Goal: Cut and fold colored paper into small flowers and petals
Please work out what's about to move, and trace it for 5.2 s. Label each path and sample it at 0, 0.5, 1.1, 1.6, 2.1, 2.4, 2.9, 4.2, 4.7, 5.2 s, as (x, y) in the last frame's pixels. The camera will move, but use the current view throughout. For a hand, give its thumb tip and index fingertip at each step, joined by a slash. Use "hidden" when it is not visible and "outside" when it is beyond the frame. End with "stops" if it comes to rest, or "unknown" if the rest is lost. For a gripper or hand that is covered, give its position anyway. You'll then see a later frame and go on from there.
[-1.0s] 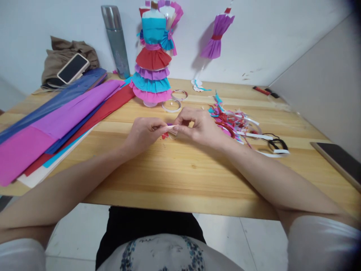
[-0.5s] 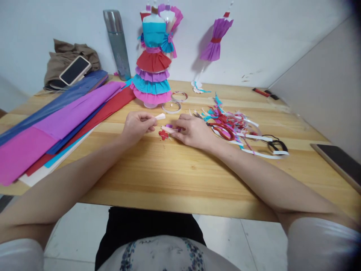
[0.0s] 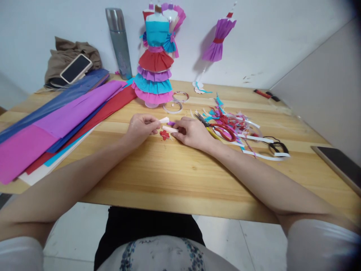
pale pink folded paper piece: (164, 120) (162, 120) (165, 126) (162, 116) (167, 120) (169, 123) (171, 123) (164, 119) (176, 135) (171, 133)
left hand: (160, 123)/(160, 127) (158, 123)/(159, 127) (160, 128)/(164, 131) (160, 120)/(160, 125) (165, 124)/(166, 128) (169, 124)/(166, 128) (169, 124)/(167, 127) (161, 122)/(162, 126) (169, 133)/(170, 139) (166, 130)/(169, 136)
right hand: (173, 133)/(173, 132) (175, 128)/(175, 132) (174, 127)/(171, 130) (175, 128)/(173, 129) (172, 132)/(171, 133) (174, 127)/(172, 129) (170, 131)/(177, 135) (174, 130)/(171, 132) (174, 125)/(173, 128) (172, 129)/(169, 131)

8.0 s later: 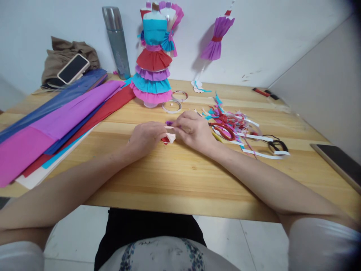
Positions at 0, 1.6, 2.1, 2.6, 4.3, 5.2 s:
pale pink folded paper piece: (171, 137) (167, 135) (169, 133) (170, 134) (171, 132) (169, 124)
right hand: (173, 127)/(171, 129) (168, 134)/(167, 138) (166, 137)/(169, 134) (167, 136)/(169, 137) (166, 135)/(166, 131) (165, 139)/(168, 108)

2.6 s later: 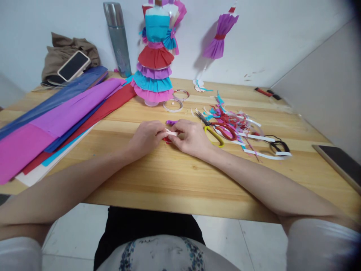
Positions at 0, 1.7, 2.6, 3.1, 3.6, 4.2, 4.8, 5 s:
pale pink folded paper piece: (171, 133) (172, 131) (170, 123) (169, 122) (172, 128) (172, 128) stops
right hand: (168, 135)/(170, 136) (167, 134)/(167, 130) (166, 138)/(169, 107) (166, 138)/(166, 110) (167, 136)/(166, 119) (170, 131)/(169, 126) stops

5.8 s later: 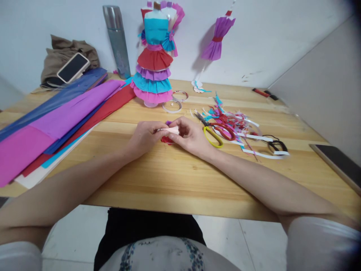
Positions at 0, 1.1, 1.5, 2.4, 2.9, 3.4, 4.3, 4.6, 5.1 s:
pale pink folded paper piece: (172, 130) (173, 132) (173, 132) (172, 132) (170, 133) (171, 131) (165, 118) (166, 119) (179, 104)
scissors with yellow and red handles: (211, 129) (211, 129) (211, 129) (211, 129) (211, 129) (211, 129) (210, 127) (209, 126) (219, 110)
left hand: (168, 131)/(169, 135) (166, 131)/(166, 131) (166, 131)/(163, 133) (168, 131)/(163, 138) (166, 136)/(162, 137) (165, 132)/(160, 136) (168, 120)/(163, 130) (169, 121)/(166, 129) (182, 106)/(177, 110)

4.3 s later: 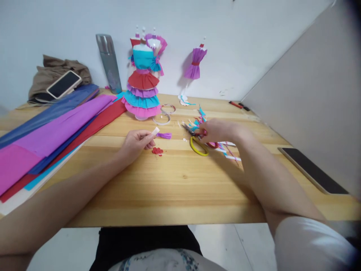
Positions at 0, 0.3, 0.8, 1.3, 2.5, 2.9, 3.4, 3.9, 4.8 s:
pale pink folded paper piece: (155, 132) (156, 132) (166, 119) (183, 108) (183, 114) (182, 114) (181, 114) (182, 112) (183, 116)
scissors with yellow and red handles: (196, 138) (196, 137) (200, 124) (206, 129) (201, 134) (199, 133) (197, 132) (200, 132) (205, 132)
left hand: (158, 134)/(154, 143) (159, 134)/(157, 141) (169, 121)/(166, 124) (181, 110)/(180, 113) (179, 115)/(178, 119) (178, 115)/(178, 118) (178, 115)/(177, 120) (179, 115)/(179, 118) (180, 117)/(181, 121)
right hand: (201, 142)/(204, 140) (199, 141)/(198, 138) (189, 131)/(190, 124) (196, 127)/(186, 133) (187, 132)/(187, 139) (186, 132)/(187, 138) (183, 132)/(189, 139) (186, 132)/(189, 137) (188, 132)/(193, 134)

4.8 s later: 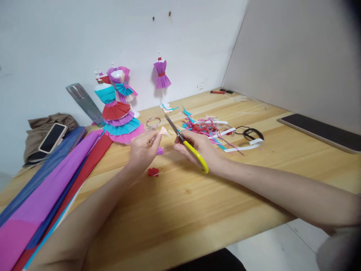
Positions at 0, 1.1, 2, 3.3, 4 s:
pale pink folded paper piece: (163, 132) (175, 148) (158, 128) (154, 141) (150, 161)
scissors with yellow and red handles: (186, 143) (170, 140) (180, 152) (181, 149) (185, 136)
left hand: (160, 135)/(164, 137) (172, 146)/(172, 149) (167, 135)/(164, 129) (159, 143)/(157, 145) (155, 167)/(152, 168)
right hand: (171, 147)/(178, 147) (173, 153)/(167, 144) (166, 129)/(169, 131) (186, 156)/(187, 150) (185, 149)/(178, 138)

